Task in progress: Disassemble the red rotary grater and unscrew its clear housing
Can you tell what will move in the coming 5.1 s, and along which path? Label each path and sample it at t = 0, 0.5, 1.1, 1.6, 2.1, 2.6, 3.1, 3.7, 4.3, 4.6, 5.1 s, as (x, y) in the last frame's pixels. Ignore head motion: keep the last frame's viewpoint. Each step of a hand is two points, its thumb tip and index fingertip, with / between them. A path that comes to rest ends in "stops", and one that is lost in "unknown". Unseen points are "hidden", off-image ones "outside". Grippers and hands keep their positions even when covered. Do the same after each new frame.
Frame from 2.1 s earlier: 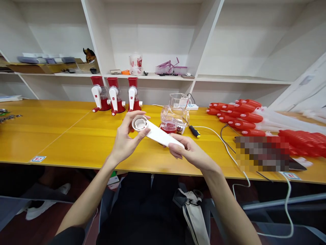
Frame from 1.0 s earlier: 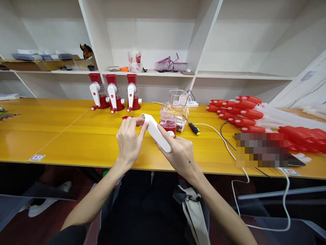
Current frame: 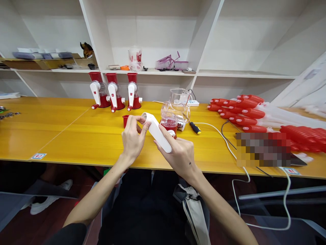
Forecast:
white crank handle with red grip: (157, 133) (156, 134) (157, 134) (156, 135) (155, 136) (157, 133) (151, 142) (155, 171) (152, 168) (150, 170) (149, 170)
white crank cover strip: (160, 137) (159, 139) (159, 139) (158, 140) (157, 141) (161, 138) (155, 143) (158, 174) (154, 173) (151, 175) (149, 176)
left hand: (149, 122)/(144, 123) (149, 122)/(143, 125) (149, 122)/(144, 124) (149, 122)/(147, 121) (148, 123)/(143, 123) (146, 121)/(141, 120) (127, 116)/(145, 122) (167, 128)/(164, 140) (167, 129)/(162, 141) (169, 130)/(165, 143) (165, 129)/(167, 145)
right hand: (158, 140)/(160, 125) (158, 142)/(159, 125) (158, 141)/(161, 124) (159, 142)/(159, 126) (156, 143)/(158, 128) (158, 141)/(160, 127) (165, 152)/(156, 140) (159, 146)/(163, 145) (156, 150)/(163, 150) (158, 150)/(167, 156) (157, 152)/(167, 157)

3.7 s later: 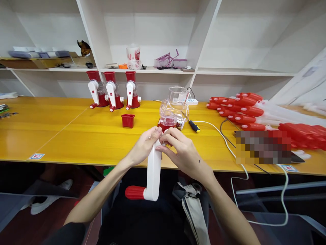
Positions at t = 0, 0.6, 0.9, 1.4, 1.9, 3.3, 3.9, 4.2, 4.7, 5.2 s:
white crank handle with red grip: (153, 170) (150, 167) (149, 169) (147, 169) (146, 168) (146, 166) (147, 165) (149, 164) (150, 161) (151, 161)
white crank cover strip: (157, 173) (152, 171) (150, 174) (148, 175) (146, 173) (145, 172) (147, 171) (150, 170) (151, 167) (153, 167)
left hand: (165, 127)/(162, 139) (165, 128)/(160, 139) (167, 128)/(163, 142) (163, 127)/(166, 144) (162, 127)/(162, 141) (159, 130)/(162, 144) (157, 127)/(162, 140) (158, 126)/(161, 139) (155, 123)/(160, 136) (153, 124)/(160, 137)
right hand: (157, 145)/(162, 144) (155, 149)/(162, 148) (156, 149)/(166, 155) (156, 151)/(165, 156) (154, 149)/(162, 151) (155, 152)/(160, 152) (156, 150)/(160, 150) (156, 149)/(160, 150) (155, 145)/(159, 148) (156, 144)/(159, 148)

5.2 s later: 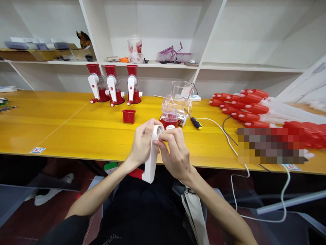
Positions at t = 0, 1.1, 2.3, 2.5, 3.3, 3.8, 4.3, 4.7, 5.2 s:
white crank handle with red grip: (152, 157) (152, 157) (120, 129) (120, 129) (143, 131) (134, 143) (124, 129) stops
white crank cover strip: (153, 163) (154, 162) (146, 144) (141, 135) (136, 129) (132, 124) stops
left hand: (155, 119)/(161, 133) (149, 120)/(158, 132) (101, 95)/(120, 107) (102, 95)/(123, 107) (123, 108)/(140, 117) (134, 107)/(134, 111) (142, 116)/(141, 120) (143, 127)/(141, 127) (174, 124)/(168, 114)
right hand: (157, 140)/(160, 144) (156, 141)/(158, 142) (151, 130)/(155, 129) (143, 126)/(147, 124) (147, 139)/(144, 143) (134, 151)/(137, 142) (133, 148)/(134, 138) (147, 143)/(152, 140) (191, 112)/(200, 105)

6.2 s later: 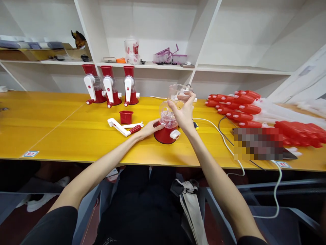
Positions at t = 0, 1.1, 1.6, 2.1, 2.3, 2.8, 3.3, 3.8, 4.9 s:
clear plastic grater housing: (174, 107) (174, 107) (195, 106) (191, 115) (184, 117) (170, 130) (167, 132) stops
red suction base with white knob: (166, 134) (166, 134) (162, 126) (158, 116) stops
red food pusher cup: (126, 117) (126, 117) (126, 117) (126, 117) (126, 117) (126, 117) (126, 117) (128, 117) (138, 129)
left hand: (166, 125)/(168, 120) (166, 128)/(167, 120) (168, 132)/(161, 115) (161, 118)/(153, 111) (174, 129)/(160, 121) (169, 134)/(162, 118) (167, 132)/(168, 116) (134, 116)/(126, 108) (159, 134)/(151, 115)
right hand: (168, 100)/(182, 95) (178, 98)/(174, 93) (211, 96)/(203, 93) (210, 108)/(192, 106) (203, 112)/(185, 107) (196, 111)/(192, 109) (168, 134)/(168, 116) (166, 134)/(165, 123) (195, 119)/(199, 114)

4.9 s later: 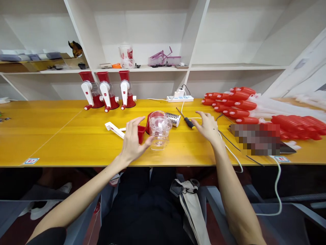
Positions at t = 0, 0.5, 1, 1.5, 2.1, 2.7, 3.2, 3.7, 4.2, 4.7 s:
clear plastic grater housing: (160, 132) (163, 138) (170, 153) (167, 152) (157, 134) (159, 130) (162, 129) stops
black and yellow screwdriver: (187, 121) (190, 123) (189, 122) (191, 121) (219, 103) (213, 89) (183, 65) (173, 64) (147, 69) (156, 75)
left hand: (153, 136)/(145, 117) (165, 135)/(157, 113) (160, 148)/(165, 116) (152, 151)/(162, 119) (166, 140)/(154, 118) (169, 143)/(156, 119) (171, 144)/(156, 119) stops
right hand: (190, 119)/(195, 114) (186, 130)/(190, 126) (187, 130)/(190, 126) (188, 125)/(191, 122) (236, 101)/(234, 101) (259, 60)/(264, 61) (215, 18)/(215, 6) (197, 13)/(191, 3) (144, 8)/(135, 8) (168, 17)/(168, 7)

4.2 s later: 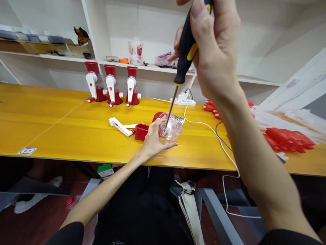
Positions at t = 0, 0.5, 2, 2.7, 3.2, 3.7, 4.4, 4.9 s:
black and yellow screwdriver: (182, 68) (190, 75) (187, 69) (185, 69) (187, 70) (189, 69) stops
right hand: (199, 5)/(189, 4) (213, 19)/(217, 8) outside outside/(200, 2) outside outside outside outside

